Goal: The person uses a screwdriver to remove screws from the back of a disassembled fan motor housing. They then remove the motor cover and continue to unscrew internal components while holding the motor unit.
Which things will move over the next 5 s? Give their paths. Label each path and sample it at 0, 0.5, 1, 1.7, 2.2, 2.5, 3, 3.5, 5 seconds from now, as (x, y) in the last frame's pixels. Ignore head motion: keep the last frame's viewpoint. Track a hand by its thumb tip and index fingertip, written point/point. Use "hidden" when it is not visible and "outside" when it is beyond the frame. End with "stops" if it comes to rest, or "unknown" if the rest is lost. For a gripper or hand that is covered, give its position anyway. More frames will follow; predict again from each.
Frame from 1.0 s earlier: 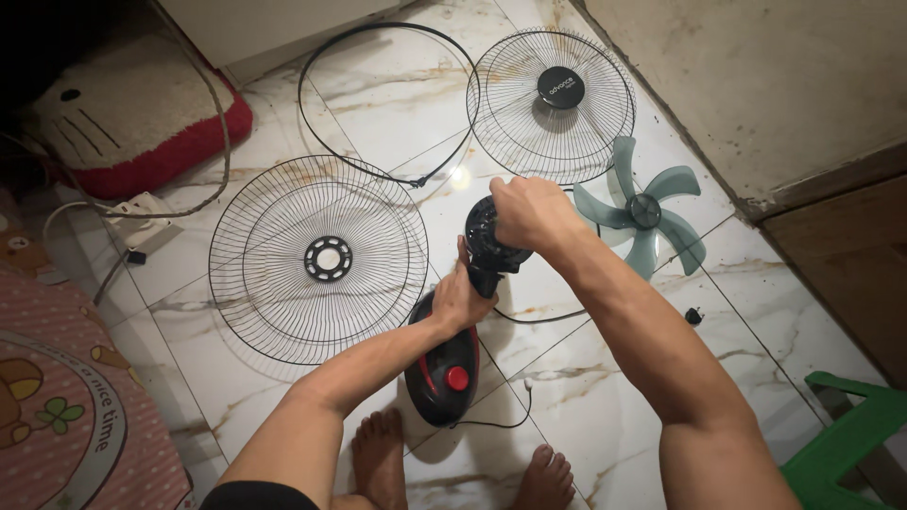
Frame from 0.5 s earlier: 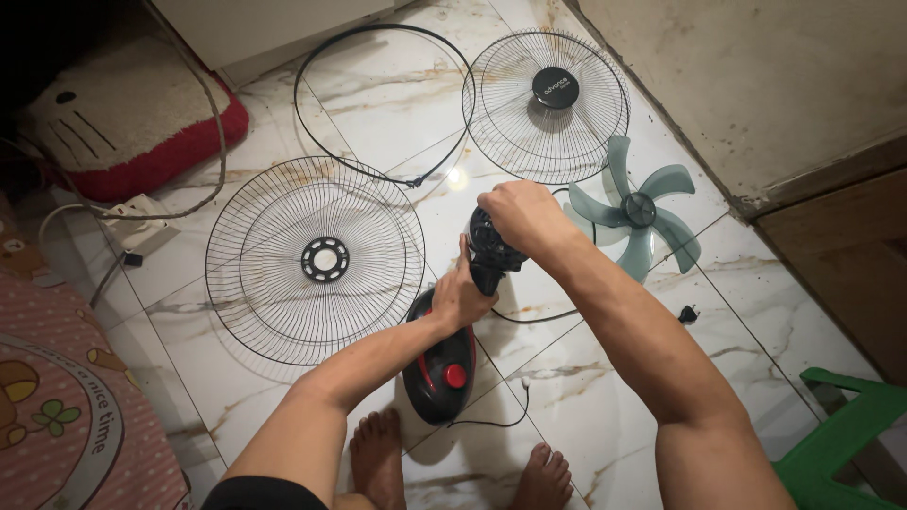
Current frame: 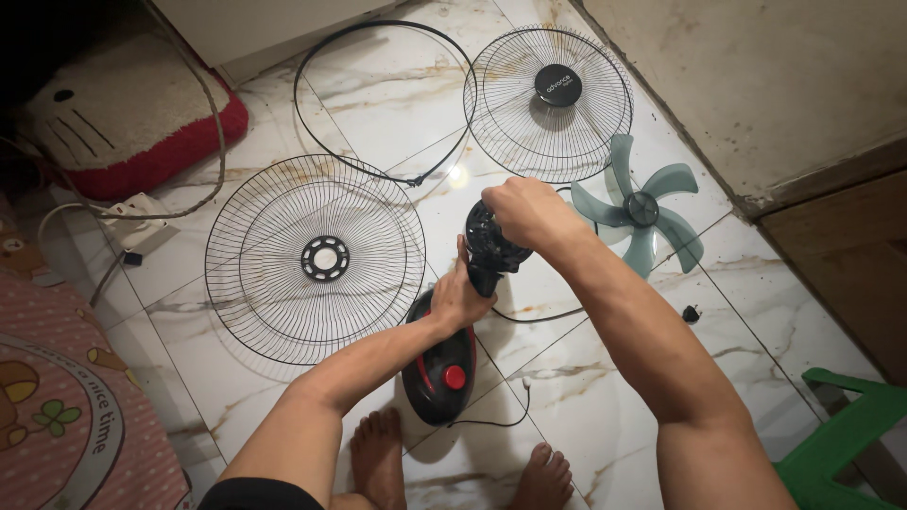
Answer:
right hand: (502, 214)/(500, 208) (502, 214)/(504, 212) (500, 217)/(501, 209) (498, 209)/(492, 208) (500, 210)/(507, 205) (517, 213)/(513, 205) (522, 216)/(514, 213) (514, 213)/(519, 208) (528, 257)/(542, 234)

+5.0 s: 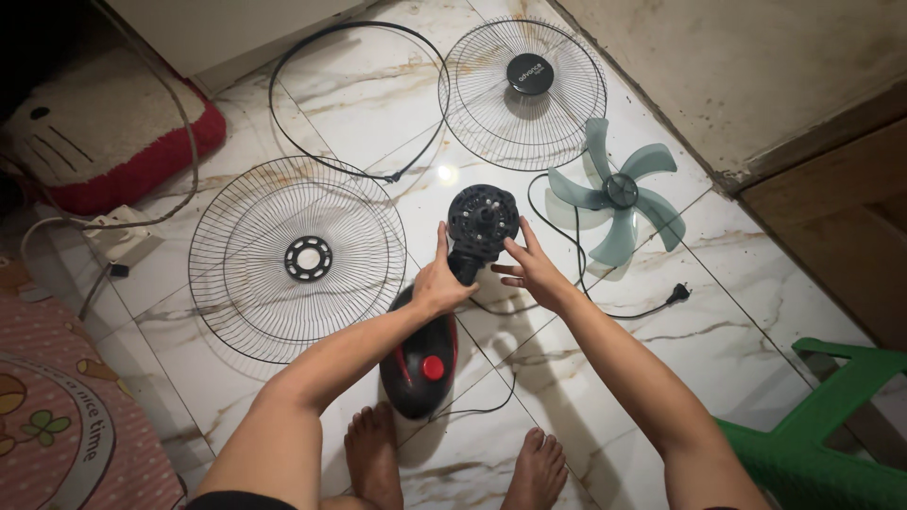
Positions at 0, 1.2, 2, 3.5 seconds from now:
black and red fan body with motor: (448, 295) (452, 294) (479, 293) (476, 293)
left hand: (474, 287)/(432, 222) (480, 292)/(442, 214) (491, 264)/(419, 229) (486, 265)/(423, 236)
right hand: (509, 242)/(523, 220) (506, 264)/(531, 198) (468, 300)/(484, 274) (467, 290)/(490, 248)

